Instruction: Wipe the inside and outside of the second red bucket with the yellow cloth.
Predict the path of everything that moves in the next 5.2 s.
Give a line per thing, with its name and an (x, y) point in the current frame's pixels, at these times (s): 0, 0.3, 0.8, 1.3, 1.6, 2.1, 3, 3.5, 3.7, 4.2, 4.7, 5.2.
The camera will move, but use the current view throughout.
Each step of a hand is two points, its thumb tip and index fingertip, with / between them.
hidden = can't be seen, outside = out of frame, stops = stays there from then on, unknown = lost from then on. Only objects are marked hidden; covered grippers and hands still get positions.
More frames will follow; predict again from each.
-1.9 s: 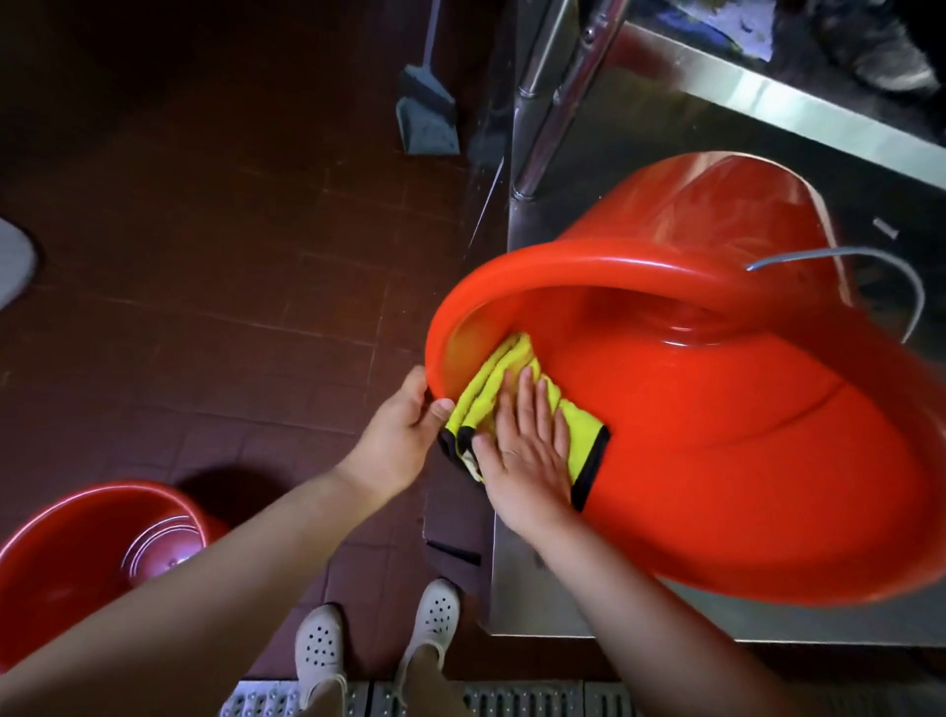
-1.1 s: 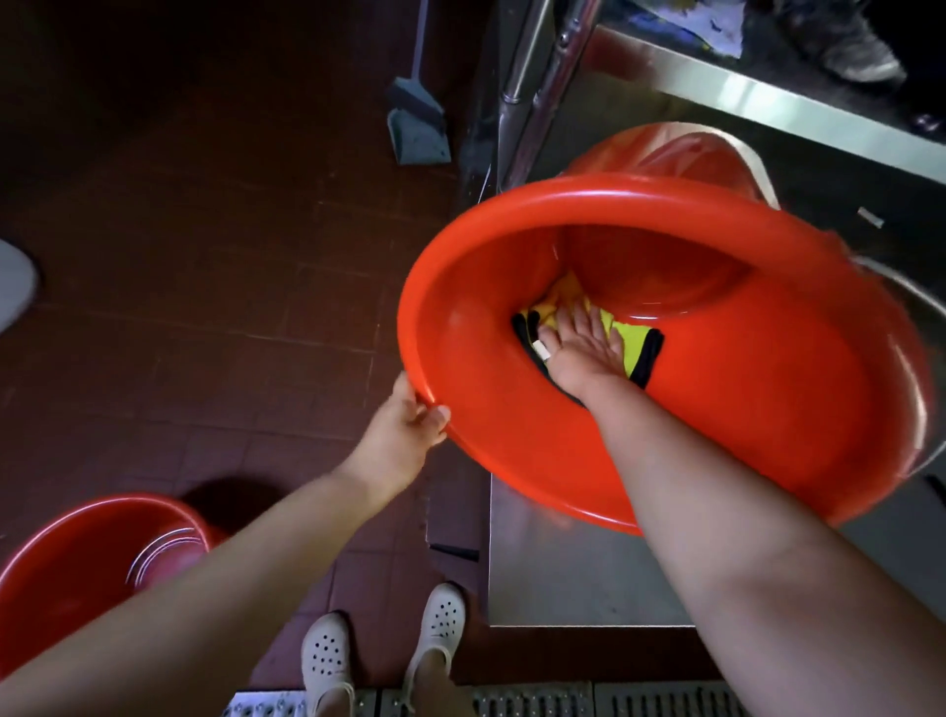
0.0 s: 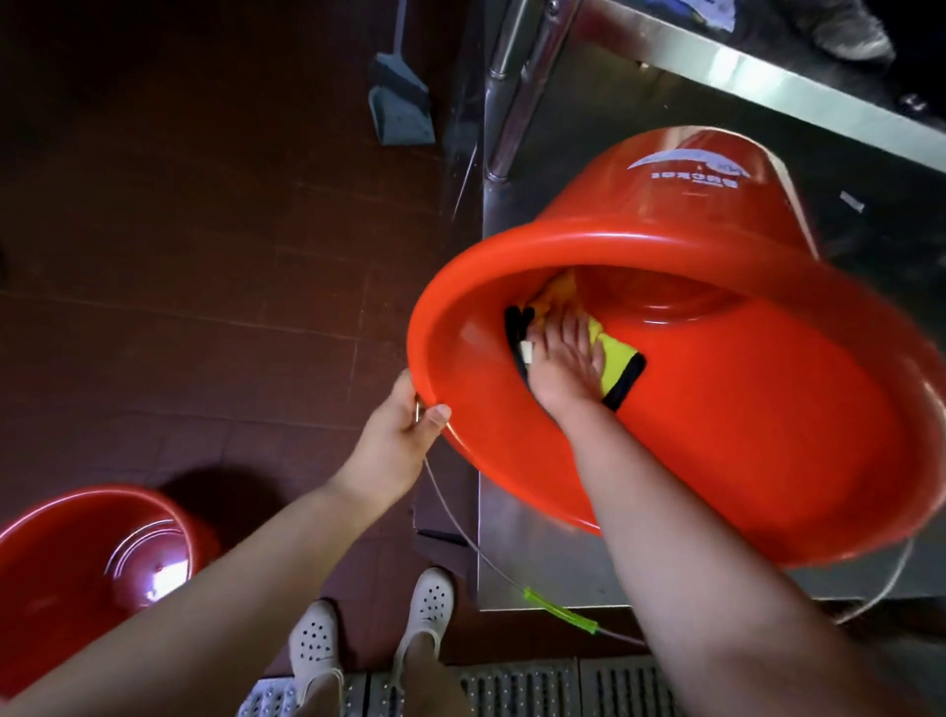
red plastic bucket with wire handle: (683, 352) (707, 361) (681, 324) (682, 346) (662, 305) (643, 293) (647, 300) (651, 326) (668, 338) (651, 322) (643, 325) (658, 341)
yellow cloth with black trim: (573, 344) (523, 392) (586, 329) (497, 402) (521, 348) (571, 316) (583, 320) (537, 350) (501, 385) (578, 319) (487, 378) (582, 328)
left hand: (450, 404)/(449, 373) (458, 391)/(456, 378) (437, 330)/(437, 300) (426, 370)/(425, 346) (432, 318)/(427, 283) (400, 343)/(396, 306) (442, 253)/(463, 213) (423, 385)/(429, 371) (431, 376)/(437, 359) (414, 282)/(419, 261) (399, 359)/(406, 367) (433, 304)/(412, 302)
right hand: (536, 335)/(556, 306) (487, 399)/(519, 343) (547, 318)/(564, 292) (455, 411)/(488, 354) (484, 359)/(505, 313) (527, 308)/(549, 279) (541, 310)/(558, 288) (497, 343)/(522, 313) (459, 403)/(488, 342) (540, 310)/(558, 285) (439, 387)/(472, 332) (544, 318)/(566, 288)

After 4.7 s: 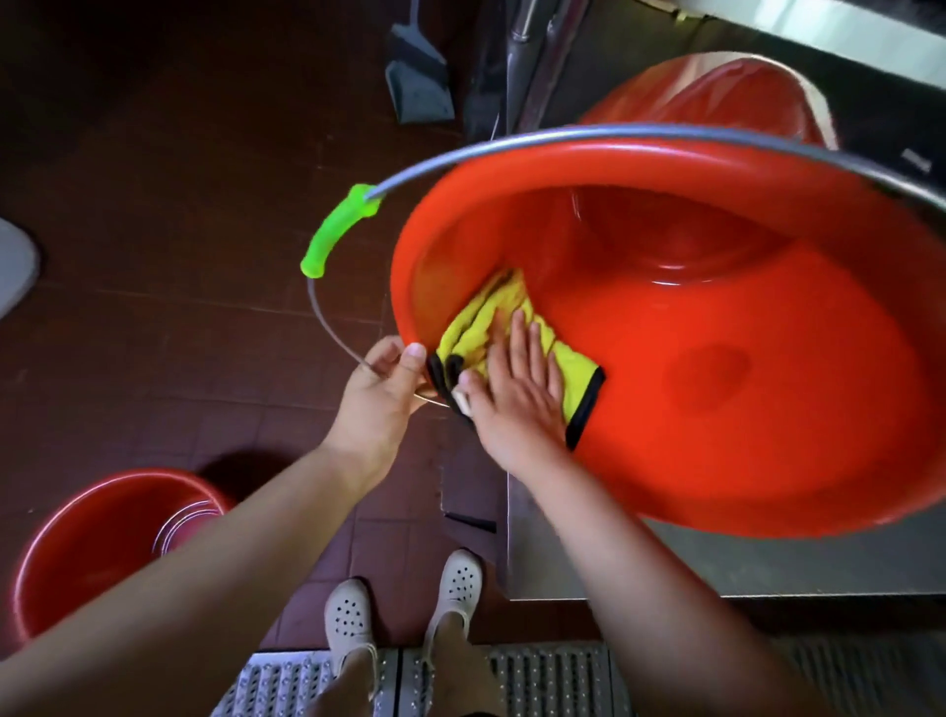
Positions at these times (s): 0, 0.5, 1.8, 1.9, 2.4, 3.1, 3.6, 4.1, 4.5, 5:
red plastic bucket with wire handle: (687, 303) (709, 321) (687, 299) (693, 315) (690, 344) (680, 325) (683, 303) (689, 327) (703, 335) (664, 274)
yellow cloth with black trim: (514, 362) (615, 308) (603, 297) (595, 307) (525, 335) (543, 337) (560, 325) (580, 321) (523, 370) (581, 290)
left hand: (422, 344)/(430, 353) (458, 286)/(435, 284) (451, 331)/(429, 283) (451, 364)/(444, 338) (438, 302)/(413, 297) (425, 368)/(424, 331) (433, 331)/(418, 309) (444, 392)/(442, 352) (446, 365)/(435, 323) (422, 336)/(404, 304)
right hand: (465, 372)/(499, 315) (574, 298)/(597, 266) (557, 288)/(583, 257) (548, 296)/(578, 266) (486, 348)/(521, 295) (489, 342)/(525, 308) (514, 330)/(544, 292) (533, 315)/(561, 285) (489, 389)/(511, 328) (542, 286)/(558, 260)

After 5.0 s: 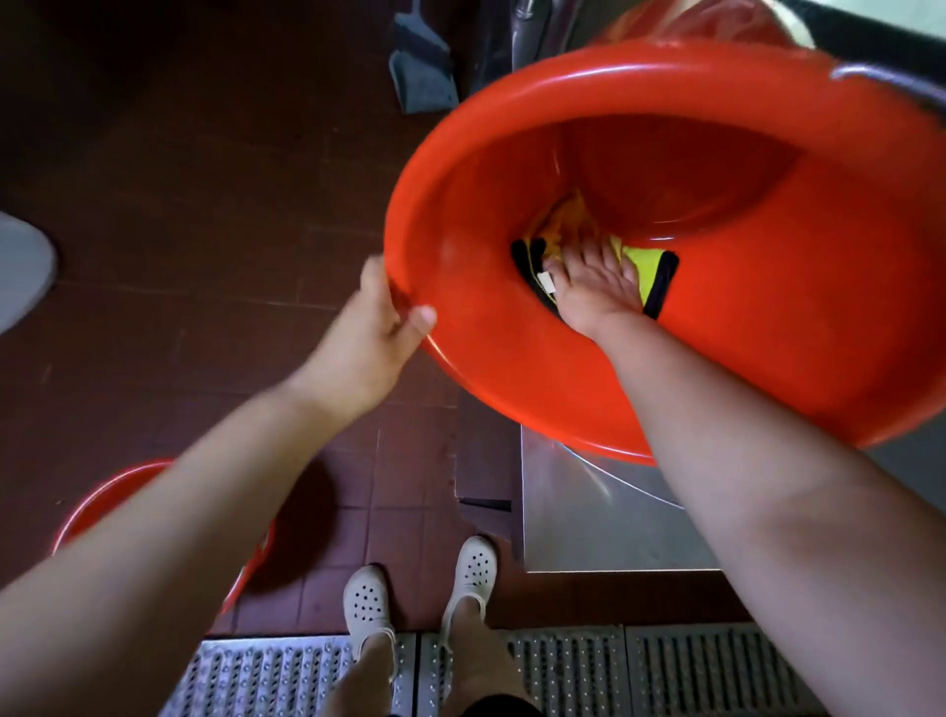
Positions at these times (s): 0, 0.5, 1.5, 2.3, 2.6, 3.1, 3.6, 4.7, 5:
red plastic bucket with wire handle: (677, 237) (704, 282) (739, 361) (927, 411) (866, 503) (861, 417) (864, 346) (904, 287) (918, 286)
yellow cloth with black trim: (591, 266) (517, 346) (534, 377) (611, 407) (669, 460) (743, 329) (685, 355) (690, 394) (640, 357)
left hand: (434, 309)/(415, 277) (439, 319)/(416, 314) (459, 341)/(449, 341) (521, 155)/(467, 221) (520, 103)/(435, 202) (654, 91)/(596, 165) (685, 117)/(690, 28) (634, 137)/outside (650, 133)/outside
right hand: (552, 262)/(568, 236) (472, 363)/(504, 295) (480, 406)/(512, 339) (580, 402)/(587, 367) (635, 439)/(633, 419) (710, 276)/(703, 247) (699, 356)/(697, 347) (702, 418)/(649, 389) (645, 387)/(602, 348)

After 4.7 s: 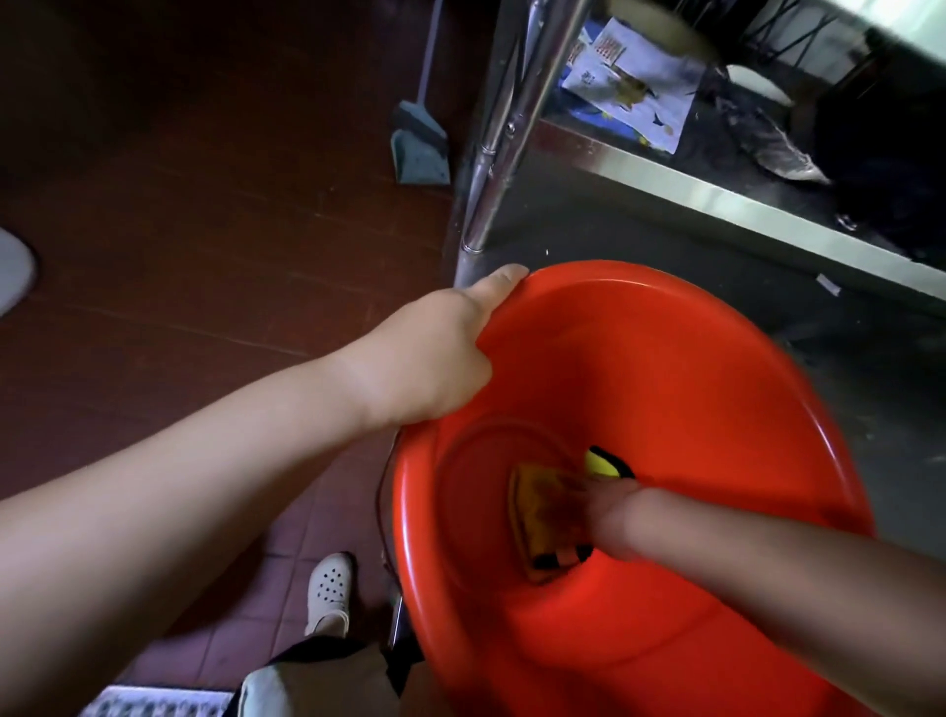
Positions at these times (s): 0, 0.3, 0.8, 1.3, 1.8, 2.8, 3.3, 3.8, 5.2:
red plastic bucket with wire handle: (621, 495) (631, 496) (650, 511) (605, 527) (648, 507) (602, 499) (590, 463) (641, 477) (641, 477)
yellow cloth with black trim: (559, 510) (525, 470) (494, 479) (469, 517) (503, 468) (469, 483) (481, 440) (555, 424) (593, 283)
left hand: (459, 355)/(524, 256) (471, 354)/(524, 254) (468, 381)/(510, 262) (488, 353)/(502, 274) (467, 397)/(493, 297) (472, 361)/(513, 292) (413, 375)/(416, 294) (460, 365)/(462, 296) (461, 391)/(480, 299)
right hand: (564, 534)/(529, 499) (524, 498)/(495, 457) (472, 500)/(448, 467) (444, 559)/(420, 529) (463, 493)/(467, 430) (452, 526)/(418, 478) (457, 460)/(451, 411) (550, 388)/(525, 355) (557, 300)/(604, 223)

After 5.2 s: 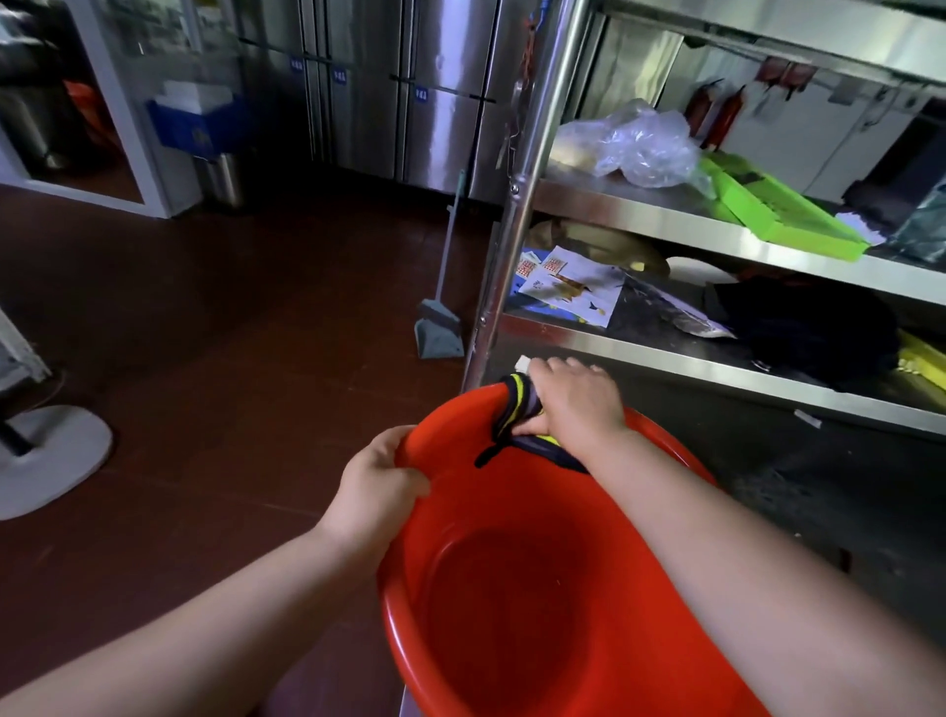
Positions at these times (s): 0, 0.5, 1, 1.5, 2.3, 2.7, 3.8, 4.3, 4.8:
red plastic bucket with wire handle: (562, 562) (565, 575) (560, 582) (570, 575) (556, 562) (567, 560) (565, 528) (558, 544) (558, 544)
yellow cloth with black trim: (532, 420) (548, 432) (535, 423) (598, 441) (574, 421) (595, 426) (666, 449) (615, 453) (407, 457)
left hand: (422, 497)/(435, 431) (438, 480)/(434, 442) (459, 444)/(450, 420) (445, 488)/(422, 461) (454, 438)/(446, 400) (446, 464)/(411, 410) (466, 425)/(450, 411) (548, 414)/(561, 457) (380, 418)/(394, 425)
right hand: (507, 434)/(535, 378) (519, 446)/(547, 392) (515, 440)/(541, 383) (568, 437)/(604, 399) (547, 424)/(579, 381) (569, 420)/(604, 381) (659, 430)/(681, 404) (643, 475)/(634, 437) (374, 557)/(453, 420)

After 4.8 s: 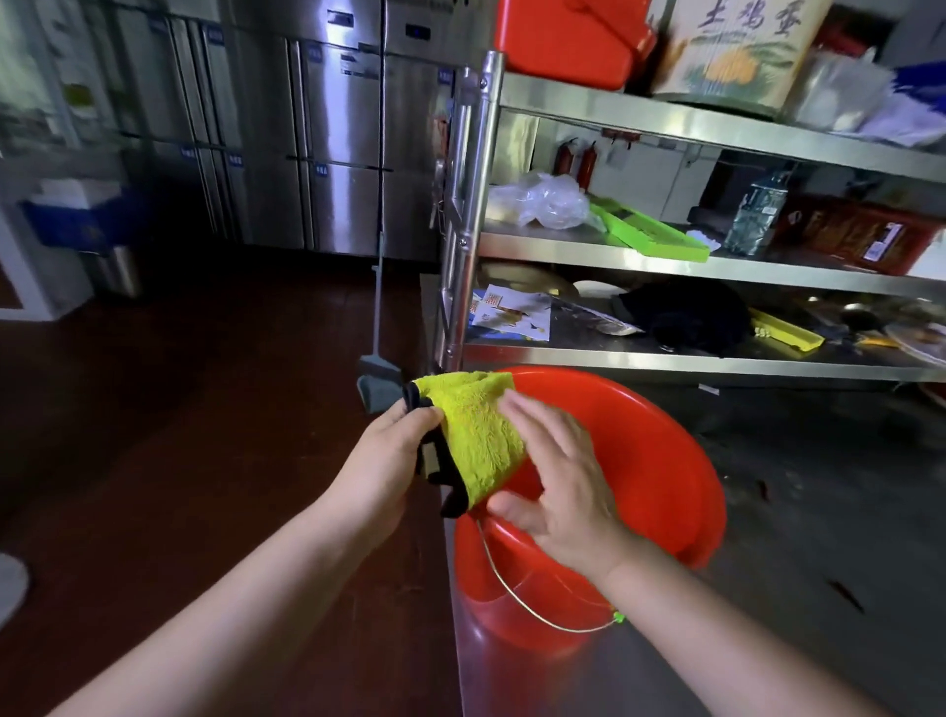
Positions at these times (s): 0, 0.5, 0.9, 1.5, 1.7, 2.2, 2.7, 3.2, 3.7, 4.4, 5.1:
red plastic bucket with wire handle: (579, 495) (579, 495) (555, 513) (556, 561) (556, 568) (560, 573) (573, 572) (552, 568) (567, 579) (558, 552) (552, 567)
yellow cloth with black trim: (466, 432) (584, 494) (763, 560) (687, 551) (637, 535) (622, 516) (626, 504) (605, 589) (600, 466) (609, 585) (606, 463)
left hand: (438, 410)/(453, 410) (514, 524)/(524, 493) (546, 568)/(536, 496) (577, 391)/(563, 412) (559, 407)/(549, 430) (537, 407)/(526, 422) (541, 407)/(535, 416) (517, 408)/(510, 420) (521, 404)/(516, 424) (578, 408)/(569, 407) (542, 401)/(550, 406)
right hand: (480, 481)/(493, 398) (632, 477)/(640, 454) (810, 504)/(805, 493) (667, 466)/(664, 457) (597, 465)/(593, 454) (565, 537)/(580, 458) (568, 486)/(560, 439) (558, 659)/(529, 581) (553, 464)/(557, 445) (574, 647)/(559, 601) (569, 463)/(573, 453)

